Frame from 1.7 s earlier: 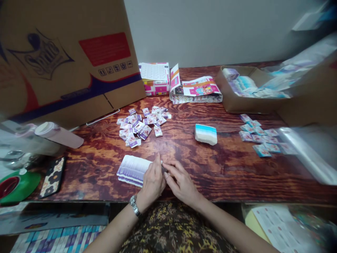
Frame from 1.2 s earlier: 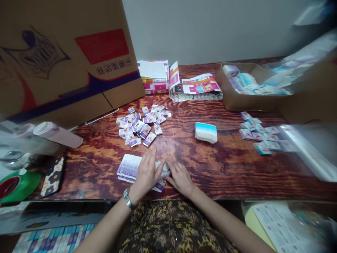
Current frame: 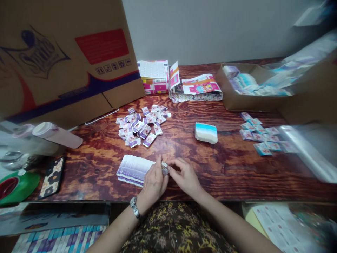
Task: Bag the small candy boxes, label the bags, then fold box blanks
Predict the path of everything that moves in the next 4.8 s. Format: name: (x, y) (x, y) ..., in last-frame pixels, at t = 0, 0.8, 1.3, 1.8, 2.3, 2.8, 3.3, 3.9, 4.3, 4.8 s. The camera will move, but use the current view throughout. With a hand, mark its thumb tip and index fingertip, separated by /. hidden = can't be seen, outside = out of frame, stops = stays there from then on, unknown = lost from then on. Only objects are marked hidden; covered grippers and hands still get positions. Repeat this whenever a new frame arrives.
purple and white candy box blank: (164, 168) (158, 131) stops
purple and white candy box blank: hidden (166, 172) (165, 167) (164, 170) (148, 136) stops
purple and white candy box blank: hidden hidden hidden hidden (161, 178) (163, 169) stops
left hand: (165, 175)/(161, 157) (170, 181)/(164, 161) (164, 173)/(162, 161) (163, 175)/(160, 157) (161, 149)/(144, 129) (162, 177)/(160, 161) (163, 176)/(164, 166) (162, 173)/(156, 155) stops
right hand: (168, 167)/(164, 165) (169, 168)/(166, 160) (170, 174)/(165, 166) (167, 167)/(163, 165) (160, 179)/(161, 157) (167, 166)/(164, 159) (167, 174)/(162, 173) (168, 168)/(163, 166) (165, 167)/(163, 165) (167, 169)/(160, 167)

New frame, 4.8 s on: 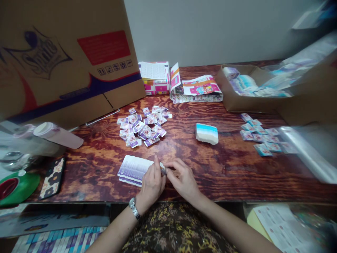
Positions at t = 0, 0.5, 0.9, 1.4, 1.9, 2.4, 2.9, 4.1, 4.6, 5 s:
purple and white candy box blank: (163, 169) (146, 131) hidden hidden hidden hidden hidden hidden hidden hidden
purple and white candy box blank: hidden (161, 179) (164, 172) (162, 166) (164, 170) (161, 160) (171, 132) stops
purple and white candy box blank: hidden hidden hidden hidden hidden hidden (163, 170) (165, 169) (161, 166) (159, 146)
left hand: (163, 174)/(157, 157) (162, 149)/(148, 130) (168, 182)/(160, 159) (163, 174)/(157, 158) (165, 176)/(162, 160) (163, 162)/(154, 143) (163, 171)/(158, 154) (165, 177)/(165, 166) (162, 170)/(157, 152) (163, 156)/(155, 138)
right hand: (168, 169)/(162, 167) (160, 182)/(162, 160) (168, 167)/(164, 161) (169, 172)/(166, 165) (168, 165)/(164, 163) (168, 167)/(163, 155) (165, 175)/(164, 159) (173, 165)/(168, 161) (167, 172)/(160, 163) (163, 178)/(163, 160)

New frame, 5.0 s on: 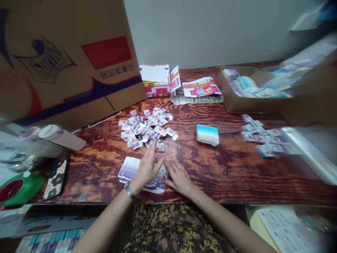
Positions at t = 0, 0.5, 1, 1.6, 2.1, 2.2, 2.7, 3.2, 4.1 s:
purple and white candy box blank: (162, 177) (165, 173) (164, 168) (164, 171) (147, 131) (148, 135) stops
purple and white candy box blank: hidden hidden hidden hidden (162, 179) (162, 179) (161, 173) stops
left hand: (163, 157)/(155, 139) (169, 181)/(161, 162) (163, 176)/(161, 163) (164, 177)/(160, 158) (163, 146)/(148, 127) (162, 156)/(152, 139) (161, 183)/(157, 166) (162, 180)/(161, 166) (161, 177)/(156, 160)
right hand: (164, 180)/(163, 161) (169, 169)/(166, 164) (169, 176)/(165, 171) (169, 170)/(162, 167) (162, 181)/(162, 159) (162, 181)/(162, 162) (164, 174)/(162, 161) (169, 168)/(165, 162) (166, 173)/(159, 168)

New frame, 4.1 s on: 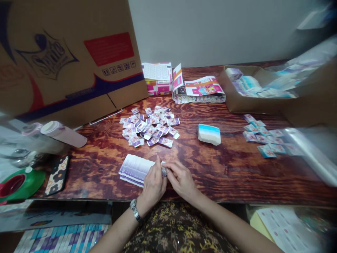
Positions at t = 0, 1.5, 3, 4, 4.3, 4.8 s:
purple and white candy box blank: (164, 170) (167, 148) stops
purple and white candy box blank: hidden (167, 166) (147, 151) stops
purple and white candy box blank: hidden hidden (163, 167) (163, 167) (161, 166) (158, 147)
left hand: (162, 175)/(158, 158) (165, 174)/(166, 163) (163, 174)/(161, 161) (163, 173)/(158, 155) (162, 172)/(157, 154) (162, 162)/(154, 145)
right hand: (168, 171)/(161, 166) (173, 166)/(167, 161) (169, 165)/(166, 158) (168, 165)/(162, 162) (166, 170)/(158, 162) (162, 179)/(161, 160)

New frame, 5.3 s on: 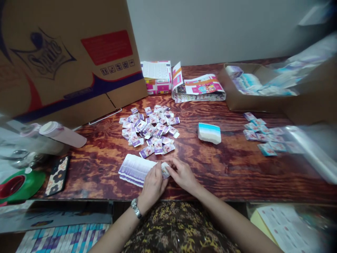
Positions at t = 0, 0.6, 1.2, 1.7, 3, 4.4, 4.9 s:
purple and white candy box blank: (165, 170) (164, 168) (162, 167) (156, 141) (156, 141) hidden hidden
left hand: (165, 177)/(163, 161) (165, 175)/(164, 165) (163, 172)/(158, 153) (162, 162)/(155, 145) (164, 176)/(163, 164) unknown
right hand: (168, 167)/(164, 161) (168, 171)/(165, 171) (166, 170)/(159, 163) (161, 179)/(160, 159) (169, 164)/(164, 160) (181, 167)/(171, 160) (175, 176)/(168, 169)

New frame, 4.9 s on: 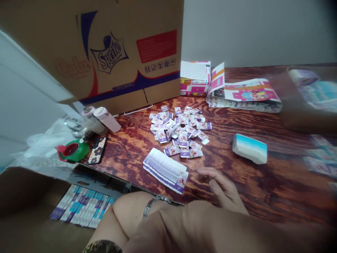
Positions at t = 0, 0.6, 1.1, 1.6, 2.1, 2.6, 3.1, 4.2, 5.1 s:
purple and white candy box blank: (181, 182) (181, 182) (183, 179) (187, 175) (191, 175) (189, 173) (190, 173) hidden hidden
right hand: (207, 184)/(200, 174) (187, 178)/(186, 165) (188, 175)/(185, 164) (193, 171)/(189, 165) (192, 176)/(187, 165) (195, 179)/(189, 175) (198, 171)/(193, 165) (187, 179)/(190, 162) (200, 173)/(194, 167)

